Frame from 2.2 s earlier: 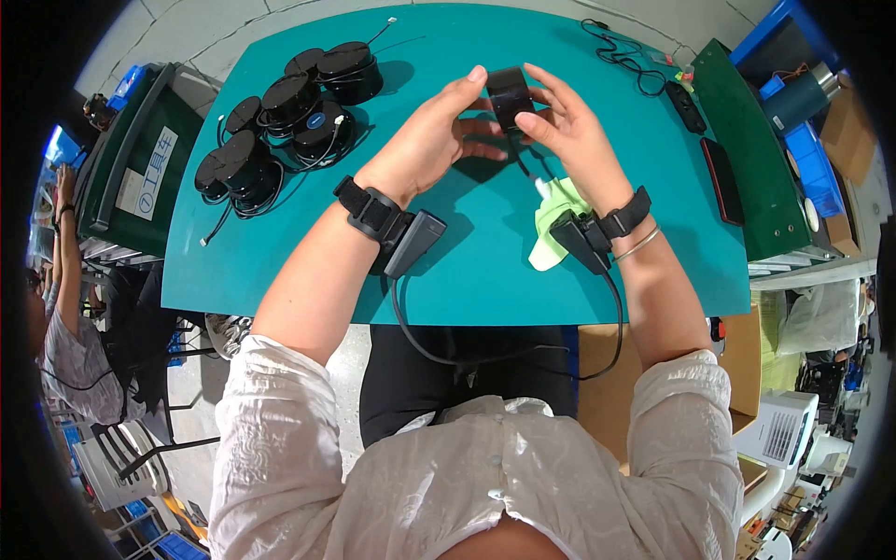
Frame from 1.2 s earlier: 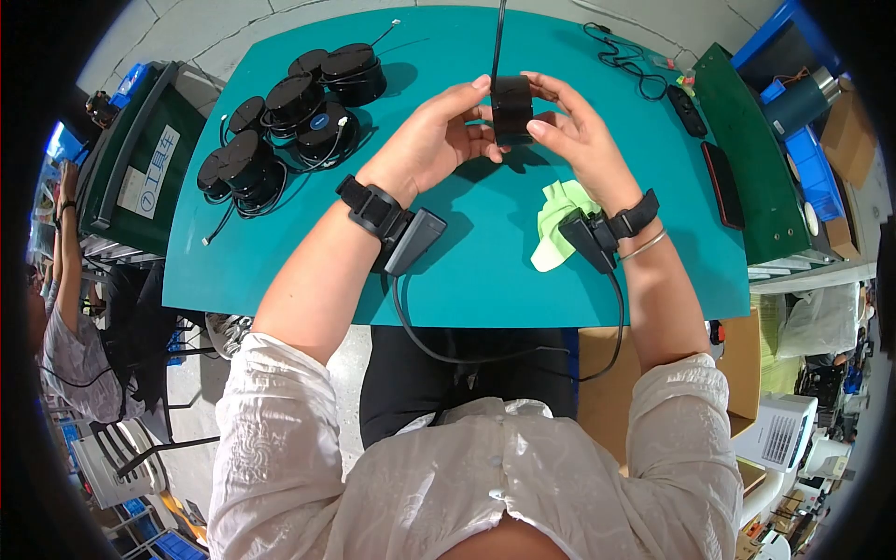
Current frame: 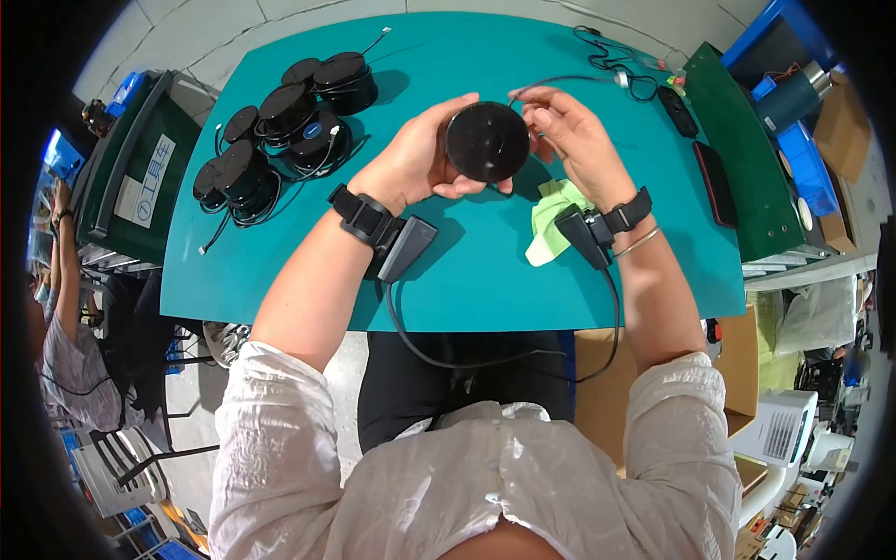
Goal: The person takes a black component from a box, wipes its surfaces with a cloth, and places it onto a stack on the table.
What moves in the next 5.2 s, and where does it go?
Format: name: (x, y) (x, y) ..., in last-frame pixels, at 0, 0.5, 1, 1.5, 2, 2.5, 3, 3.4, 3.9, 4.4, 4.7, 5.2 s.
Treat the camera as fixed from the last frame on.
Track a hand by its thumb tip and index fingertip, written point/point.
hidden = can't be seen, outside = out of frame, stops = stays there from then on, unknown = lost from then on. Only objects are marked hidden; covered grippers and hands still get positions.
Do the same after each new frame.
black cylindrical component with short cable: (487, 141) (511, 119) (455, 96) (462, 82) (476, 84) (477, 92) (477, 110) (493, 116) (472, 86) (476, 69) (504, 94) (484, 92)
left hand: (466, 90)/(512, 134) (485, 107)/(493, 121) (424, 76)/(443, 82) (434, 73)/(442, 60) (482, 114)/(459, 37) (473, 101)/(463, 57) (450, 92)/(470, 93) (475, 103)/(488, 92) (468, 107)/(449, 58) (489, 115)/(459, 29) (500, 122)/(484, 66) (462, 80)/(467, 79)
right hand: (536, 109)/(517, 106) (555, 98)/(542, 101) (519, 146)/(500, 130) (508, 155)/(501, 135) (543, 104)/(539, 104) (550, 101)/(542, 97) (553, 98)/(541, 93) (551, 97)/(546, 105) (551, 98)/(545, 95) (570, 89)/(562, 85) (589, 86)/(581, 84) (581, 90)/(572, 88)

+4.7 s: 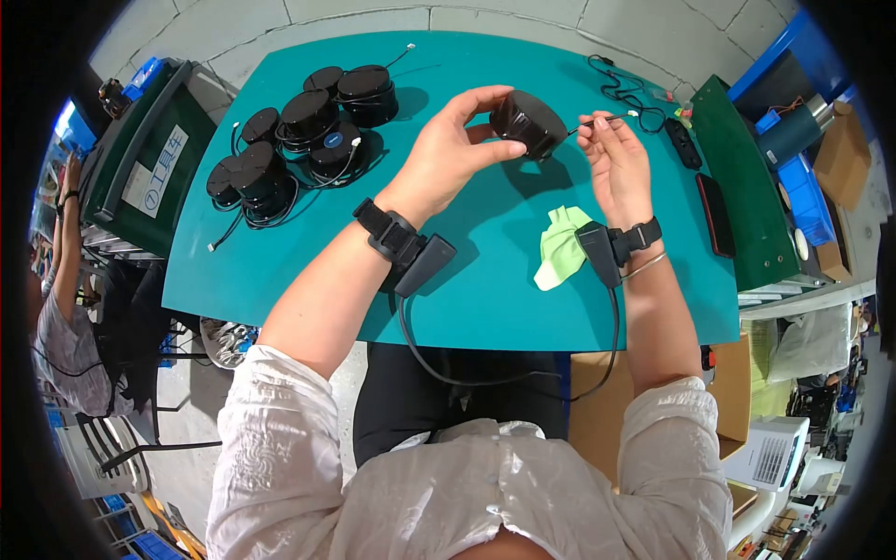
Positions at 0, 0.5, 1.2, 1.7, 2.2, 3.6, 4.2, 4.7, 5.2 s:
black cylindrical component with short cable: (528, 123) (509, 120) (327, 59) (340, 75) (332, 76) stops
black cylindrical component with long cable: hidden hidden hidden hidden hidden hidden (677, 360) (675, 366) (737, 388)
left hand: (520, 149)/(507, 93) (487, 106)/(489, 104) (350, 54)/(298, 50) (367, 65)/(311, 62) (353, 66)/(302, 70) (532, 276)/(551, 229) (529, 295)/(531, 197) (512, 283)/(543, 210) (542, 287)/(565, 211)
right hand: (604, 119)/(596, 116) (596, 123)/(588, 120) (564, 132)/(551, 113) (569, 129)/(555, 112) (566, 131)/(552, 116) (696, 388)/(692, 390) (668, 361)/(678, 366) (670, 363)/(684, 373) (734, 398)/(752, 382)

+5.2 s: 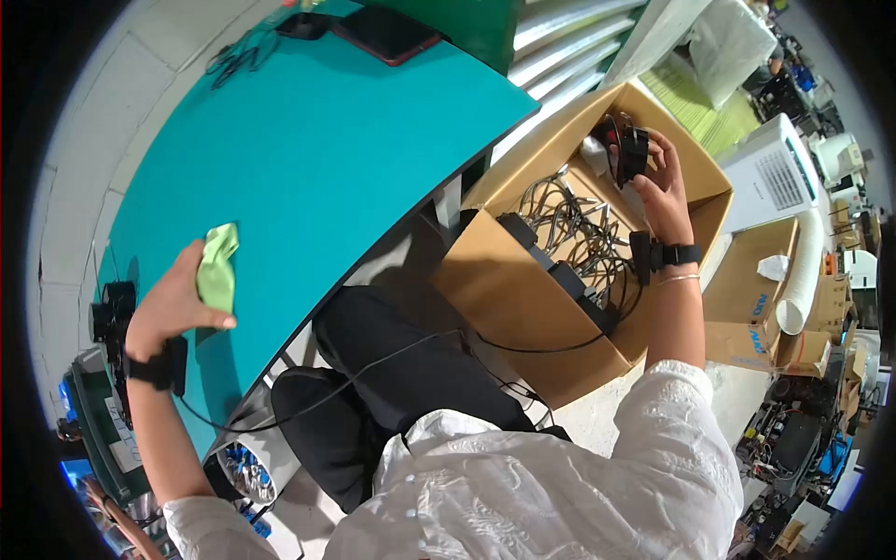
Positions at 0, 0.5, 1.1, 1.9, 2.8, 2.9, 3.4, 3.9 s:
black cylindrical component with long cable: (630, 154) (95, 265) (127, 270) (126, 281) (124, 281) (124, 282) (121, 278) (118, 286)
light green cloth: (217, 269) (217, 269) (217, 269) (217, 269) (228, 284) (229, 285) (144, 226) (105, 282)
left hand: (229, 325)/(211, 242) (91, 310)/(96, 273) (111, 276)/(125, 244) (99, 292)/(124, 257) (102, 293)/(126, 258) (107, 292)/(125, 260) stops
right hand: (634, 171)/(647, 130) (127, 279)/(62, 225) (141, 286)/(105, 232) (197, 253)/(199, 241) (207, 261)/(200, 241) (208, 259)/(200, 244) (125, 199)/(125, 190) (123, 302)/(108, 259)

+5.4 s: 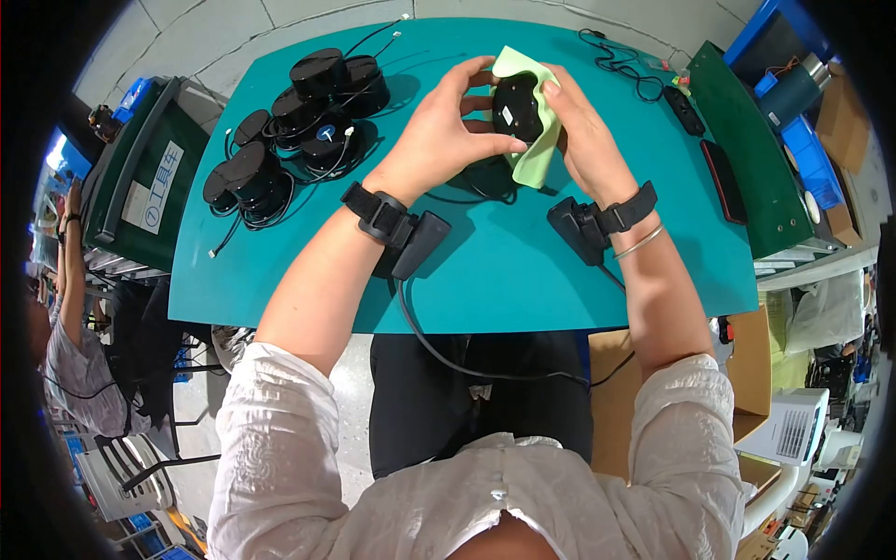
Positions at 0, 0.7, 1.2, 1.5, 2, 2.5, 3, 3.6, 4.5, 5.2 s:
black cylindrical component with long cable: (519, 109) (528, 121) (535, 112) (521, 116) (540, 136) (529, 116) (527, 119) (464, 123) (477, 101) (493, 138)
light green cloth: (538, 115) (551, 148) (542, 89) (516, 96) (540, 92) (529, 81) (544, 79) (472, 91) (504, 97) (516, 106)
left hand: (518, 144)/(495, 62) (522, 170)/(520, 60) (501, 104)/(502, 85) (497, 98)/(513, 100) (529, 154)/(522, 100) (511, 148)/(509, 55) (520, 150)/(513, 75) (459, 82)/(491, 83) (447, 82)/(495, 78) (499, 105)/(510, 116)
right hand: (552, 81)/(524, 75) (556, 87)/(527, 89) (548, 86)/(546, 61) (515, 124)/(522, 87) (544, 92)/(536, 85) (555, 79)/(519, 82) (558, 79)/(539, 87) (527, 129)/(483, 105) (517, 111)/(520, 73) (528, 117)/(511, 96)

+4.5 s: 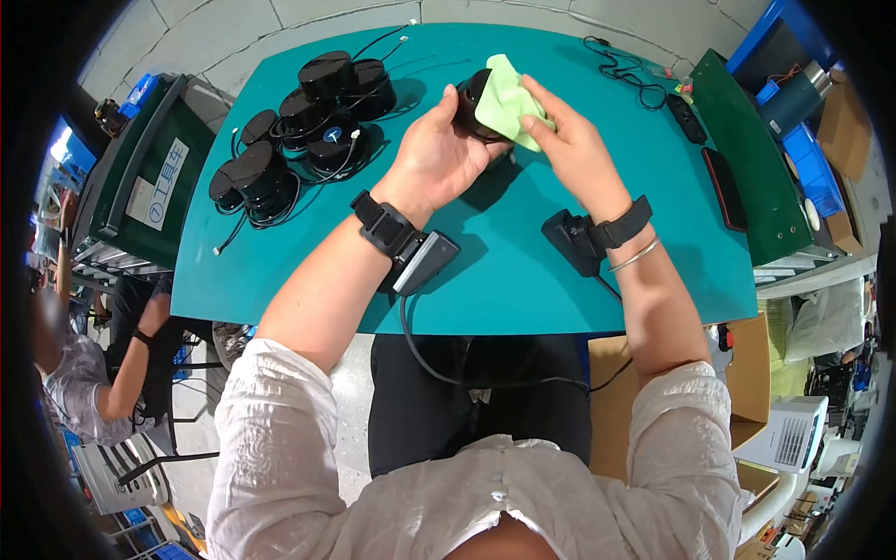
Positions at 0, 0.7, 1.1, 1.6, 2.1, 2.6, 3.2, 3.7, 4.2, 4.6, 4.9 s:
black cylindrical component with long cable: (483, 106) (498, 143) (449, 98) (343, 75) (345, 72) (384, 73) (436, 66) (514, 105) (529, 101) (520, 110) (505, 107)
light green cloth: (510, 104) (523, 113) (537, 147) (601, 116) (648, 133) (680, 130) (624, 124) (632, 149) stops
left hand: (454, 88)/(501, 84) (505, 112)/(515, 123) (437, 65)/(452, 70) (307, 71)/(336, 58) (298, 75)/(333, 54) (334, 64)/(381, 58) (387, 60)/(422, 48) (513, 130)/(502, 67) (508, 136)/(510, 63) (497, 102)/(503, 81) (470, 76)/(497, 98)
right hand: (522, 118)/(526, 80) (533, 123)/(516, 103) (535, 120)/(519, 125) (607, 108)/(617, 105) (652, 108)/(641, 118) (693, 126)/(685, 110) (639, 121)/(626, 102) (518, 147)/(532, 66) (532, 144)/(538, 67) (527, 127)/(524, 103) (509, 155)/(519, 67)

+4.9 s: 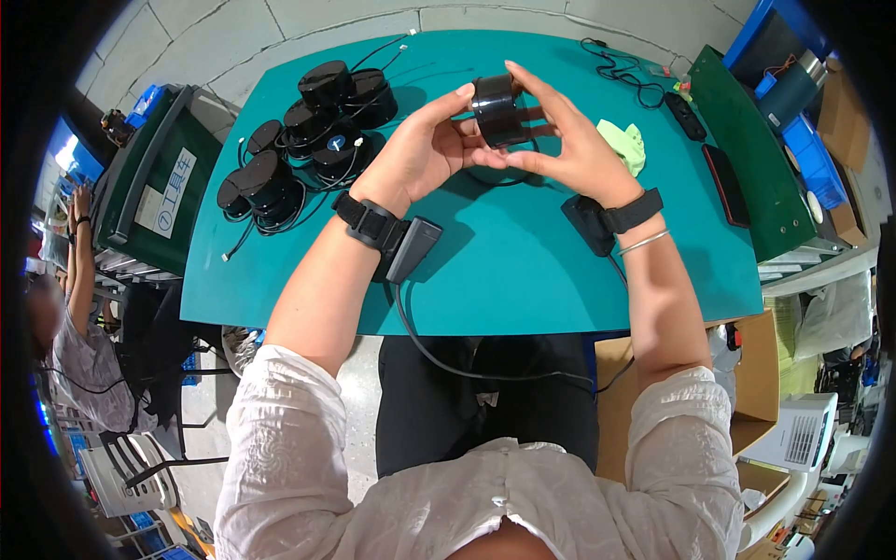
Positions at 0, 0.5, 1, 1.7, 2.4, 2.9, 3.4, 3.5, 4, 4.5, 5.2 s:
black cylindrical component with long cable: (500, 111) (517, 101) (483, 86) (502, 114) (611, 71) (501, 123) (483, 103) (489, 114) (495, 117) (503, 110) (504, 101)
left hand: (464, 82)/(493, 103) (505, 119)/(492, 61) (444, 76)/(476, 87) (456, 80)/(515, 124) (454, 100)/(473, 116) (513, 155)/(511, 88) (435, 73)/(482, 85) (440, 76)/(490, 91) (471, 99)/(491, 103) (500, 130)/(491, 87) (475, 99)/(478, 88)
right hand: (505, 158)/(511, 71) (517, 122)/(528, 90) (532, 109)/(522, 78) (513, 139)/(510, 83) (648, 70)/(605, 64) (507, 116)/(518, 108) (517, 127)/(541, 60) (506, 150)/(517, 71) (499, 162)/(509, 77) (513, 125)/(526, 86) (517, 118)/(528, 82)

